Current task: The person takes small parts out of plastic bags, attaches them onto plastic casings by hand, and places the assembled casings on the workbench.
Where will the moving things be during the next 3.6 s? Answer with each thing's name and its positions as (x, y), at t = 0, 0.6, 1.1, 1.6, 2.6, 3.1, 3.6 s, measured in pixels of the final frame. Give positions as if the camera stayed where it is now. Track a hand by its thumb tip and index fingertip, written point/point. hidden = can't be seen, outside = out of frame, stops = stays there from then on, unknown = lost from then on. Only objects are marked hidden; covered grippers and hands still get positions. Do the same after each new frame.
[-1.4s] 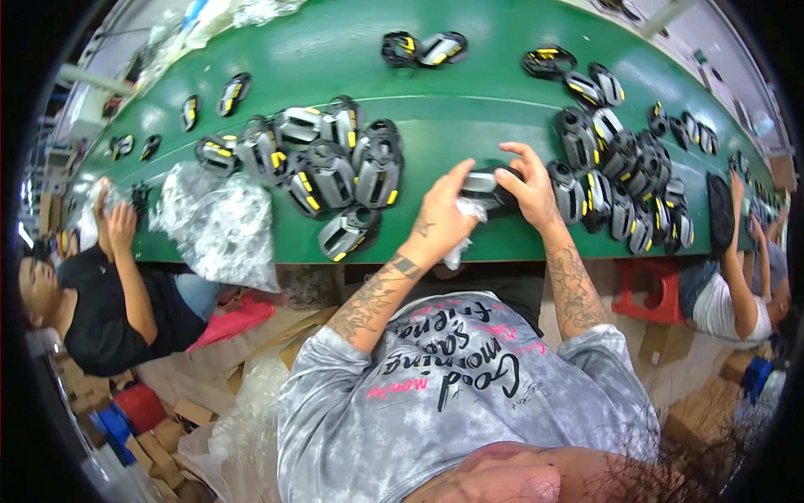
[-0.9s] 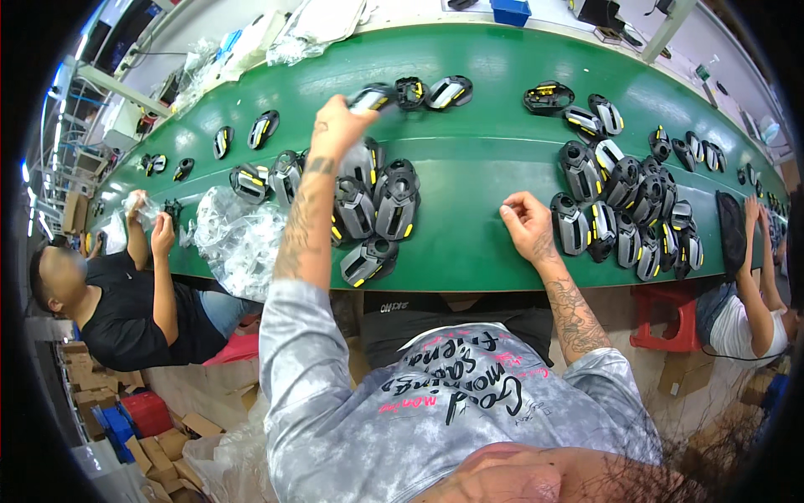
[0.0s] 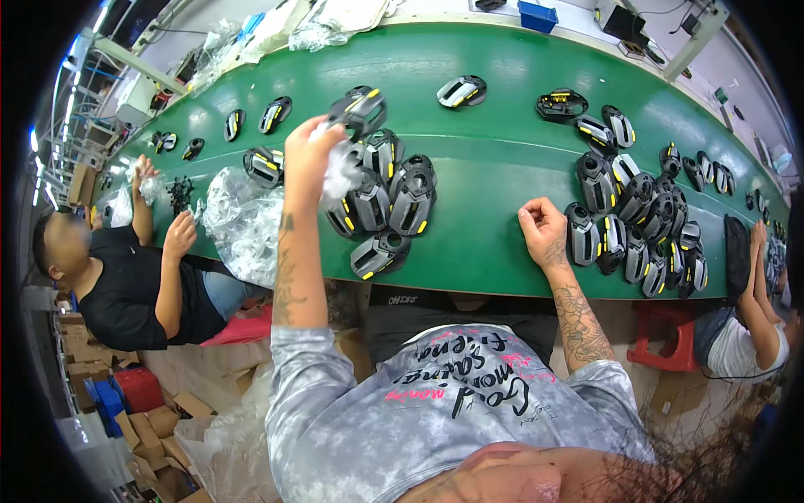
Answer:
black plastic casing: (363, 114) (328, 174) (328, 174) (328, 174) (328, 174) (328, 174) hidden
crumpled white cloth: (337, 174) (295, 236) (261, 266) (236, 289) (412, 284) (176, 434) (175, 468)
small clear bag of parts: hidden hidden hidden (211, 228) (476, 238) (509, 147) (528, 140)
left hand: (345, 128)/(343, 119) (279, 202)/(263, 193) (261, 221)/(255, 220) (196, 232)/(198, 231) (419, 231)/(422, 236) (155, 433)/(143, 430) (174, 470)/(170, 474)
right hand: (522, 210)/(525, 212) (513, 218)/(517, 218) (510, 220)/(515, 220) (509, 223)/(513, 222) (499, 229)/(500, 235) (526, 153)/(524, 154) (542, 139)/(542, 141)

